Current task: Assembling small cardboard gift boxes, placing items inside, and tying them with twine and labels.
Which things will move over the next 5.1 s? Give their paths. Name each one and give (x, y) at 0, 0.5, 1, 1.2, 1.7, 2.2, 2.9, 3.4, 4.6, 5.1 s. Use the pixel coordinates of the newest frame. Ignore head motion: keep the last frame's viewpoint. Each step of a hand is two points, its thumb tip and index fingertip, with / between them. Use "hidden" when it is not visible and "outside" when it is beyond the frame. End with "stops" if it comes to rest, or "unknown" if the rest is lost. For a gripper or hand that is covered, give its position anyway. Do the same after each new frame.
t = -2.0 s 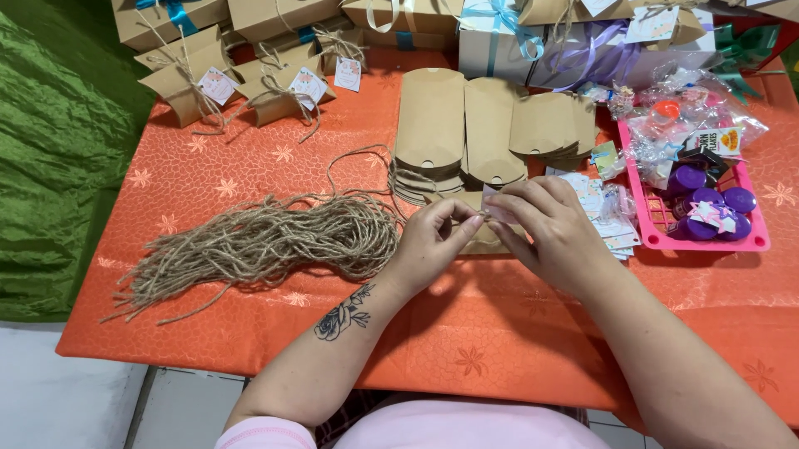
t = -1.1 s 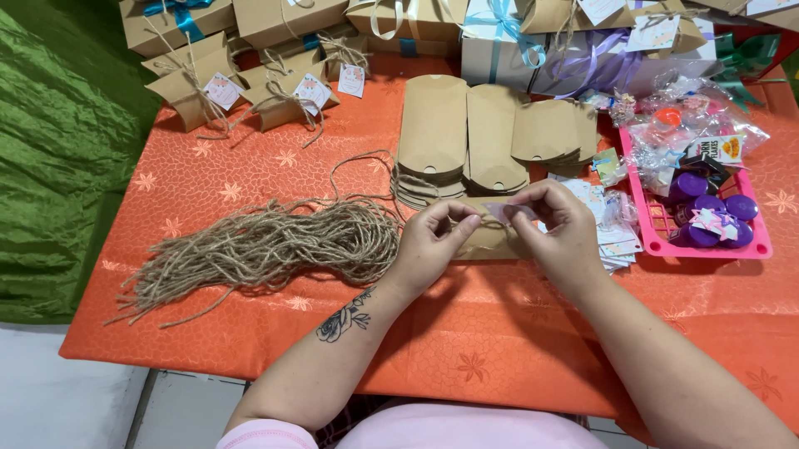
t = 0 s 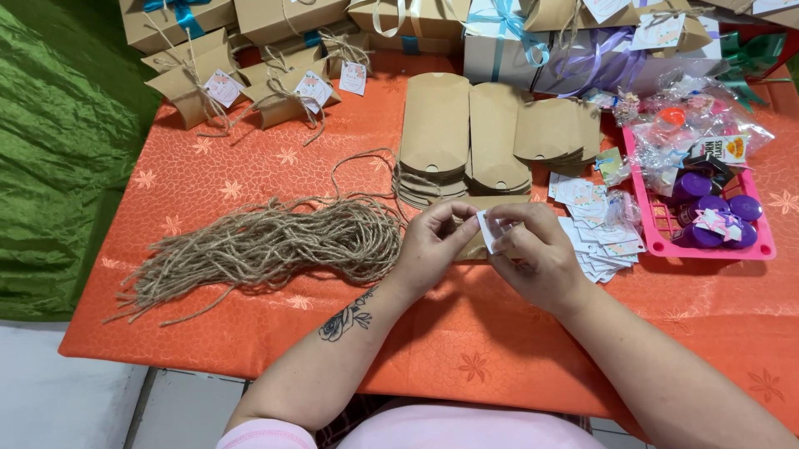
white floral gift tag: (487, 231) (489, 237) (484, 234) (495, 236) (505, 241) (496, 229) (496, 229) (508, 233) (499, 235) (506, 259)
piece of jute twine: (478, 221) (487, 222) (483, 221) (498, 214) (541, 216) (478, 211) (480, 208) (478, 217) (480, 223) (481, 236)
left hand: (478, 219)/(481, 215) (485, 221)/(488, 216) (480, 223)/(478, 221) (472, 217)/(469, 219) (484, 227)/(480, 229) (444, 211)/(461, 198) (449, 206)/(461, 196) (447, 212)/(445, 209) (486, 230)/(445, 224) (492, 250)/(456, 234)
right hand: (492, 238)/(498, 248) (498, 230)/(494, 223) (502, 226)/(496, 219) (550, 210)/(550, 209) (733, 158)/(746, 167) (563, 199)/(562, 182) (527, 222)/(520, 216) (538, 225)/(531, 218) (525, 223)/(536, 232) (504, 208)/(494, 215)

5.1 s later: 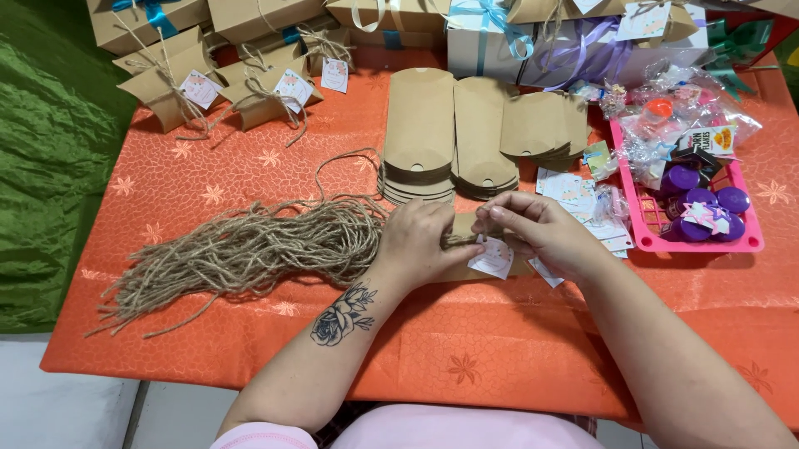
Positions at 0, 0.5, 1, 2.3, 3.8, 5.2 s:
left hand: (479, 251)/(442, 235) (455, 234)/(450, 228) (471, 235)/(466, 222) (475, 238)/(474, 234) (452, 231)/(457, 223) (432, 219)/(434, 216)
right hand: (489, 209)/(479, 216) (477, 230)/(471, 228) (480, 220)/(477, 236) (489, 244)/(486, 237) (486, 244)/(498, 247) (501, 283)/(513, 283)

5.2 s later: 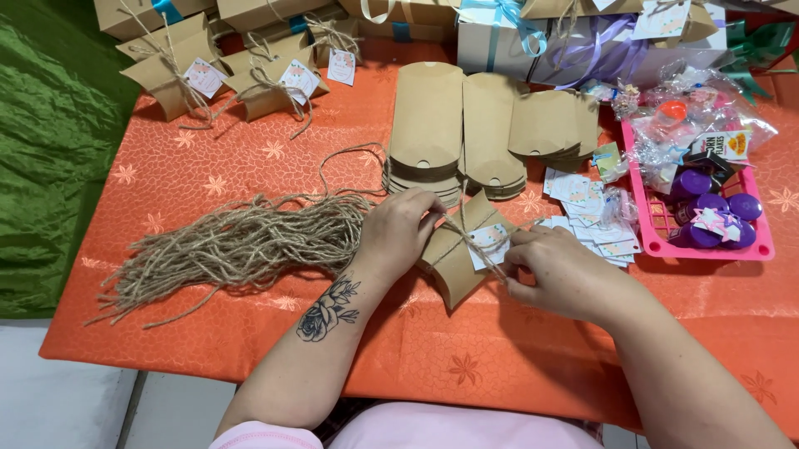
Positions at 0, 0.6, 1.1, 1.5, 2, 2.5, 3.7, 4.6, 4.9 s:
kraft pillow box: (463, 251) (465, 251) (482, 202) (465, 165) outside (138, 97) (185, 104) (181, 97) (181, 97)
white floral gift tag: (488, 246) (492, 247) (509, 218) (491, 182) (304, 24) (175, 107) (209, 116) (203, 112) (203, 112)
piece of jute twine: (464, 234) (464, 238) (486, 200) (468, 164) outside (143, 93) (186, 103) (180, 94) (180, 94)
left hand: (437, 217)/(439, 214) (465, 275)/(455, 204) (451, 222)/(428, 157) (428, 188)/(410, 159) (225, 49)/(182, 12) (127, 121)/(85, 106) (166, 125)/(128, 104) (452, 138)/(419, 90) (467, 143)/(420, 87)
right hand: (505, 284)/(517, 285) (511, 229)/(506, 210) (524, 195)/(530, 180) (512, 215)/(513, 184) (488, 275)/(478, 266) (481, 267)/(474, 260) (483, 260)/(476, 251) (476, 268)/(472, 250) (475, 266)/(472, 245)

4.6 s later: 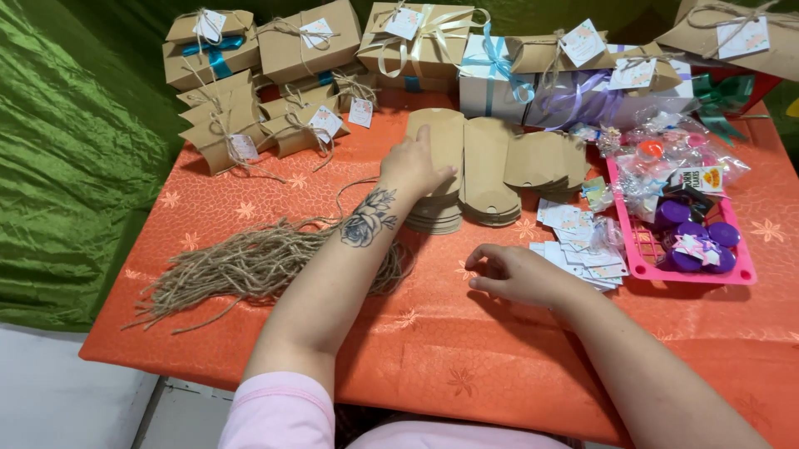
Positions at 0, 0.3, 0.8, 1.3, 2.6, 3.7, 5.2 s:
kraft pillow box: (436, 152) (437, 151) (500, 191) (494, 216) (472, 221) (500, 215) (456, 231)
left hand: (453, 171)/(424, 131) (466, 176)/(425, 128) (496, 262)/(476, 186) (505, 293)/(487, 216) (464, 277)/(451, 196) (497, 287)/(489, 219) (478, 288)/(465, 201)
right hand: (472, 285)/(469, 270) (471, 284)/(470, 266) (523, 204)/(515, 175) (478, 262)/(513, 175) (461, 265)/(504, 185) (489, 250)/(558, 178) (443, 310)/(457, 244)

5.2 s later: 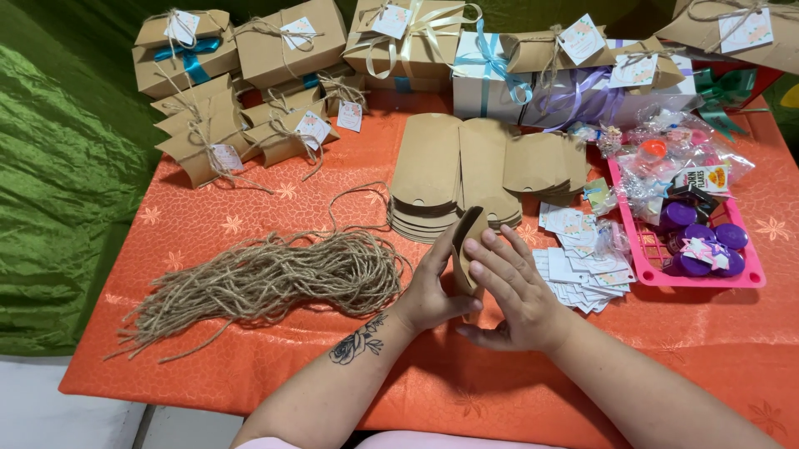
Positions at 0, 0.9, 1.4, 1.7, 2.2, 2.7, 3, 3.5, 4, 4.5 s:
kraft pillow box: (469, 253) (476, 260) (480, 271) (481, 267) stops
left hand: (490, 307)/(472, 213) (488, 317)/(477, 220) (482, 324)/(494, 231) (482, 320)/(494, 228) (477, 326)/(490, 229) (478, 323)/(488, 227) (483, 322)/(491, 229) (483, 323)/(493, 225) stops
right hand: (453, 330)/(467, 262) (472, 321)/(476, 257) (494, 301)/(493, 234) (489, 299)/(480, 255) (485, 302)/(462, 290) (485, 298)/(480, 265) (489, 299)/(493, 240) (486, 298)/(494, 229) (484, 295)/(474, 271) (482, 292)/(469, 286)

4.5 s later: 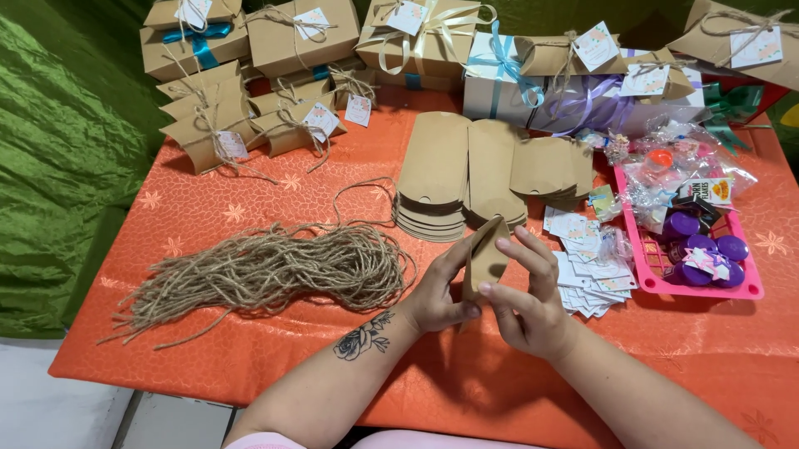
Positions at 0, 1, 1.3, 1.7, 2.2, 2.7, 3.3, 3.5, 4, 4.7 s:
kraft pillow box: (486, 262) (489, 264) (487, 265) (492, 268) (494, 259) (494, 282) (513, 255) (508, 255) (532, 288) (535, 317)
left hand: (485, 319)/(497, 223) (486, 322)/(498, 227) (486, 321)/(496, 228) (493, 332)/(501, 233) (495, 281)/(462, 231) (478, 282)/(478, 264) (481, 255)/(524, 263) (481, 260)/(505, 243) (510, 375)/(529, 260) (522, 345)/(531, 267)
right hand: (490, 290)/(478, 284) (490, 297)/(507, 221) (493, 296)/(503, 241) (499, 310)/(479, 284) (530, 276)/(522, 252) (515, 292)/(519, 275) (582, 216)/(568, 210) (564, 218)/(545, 210) (550, 222)/(519, 224) (500, 233)/(485, 253)

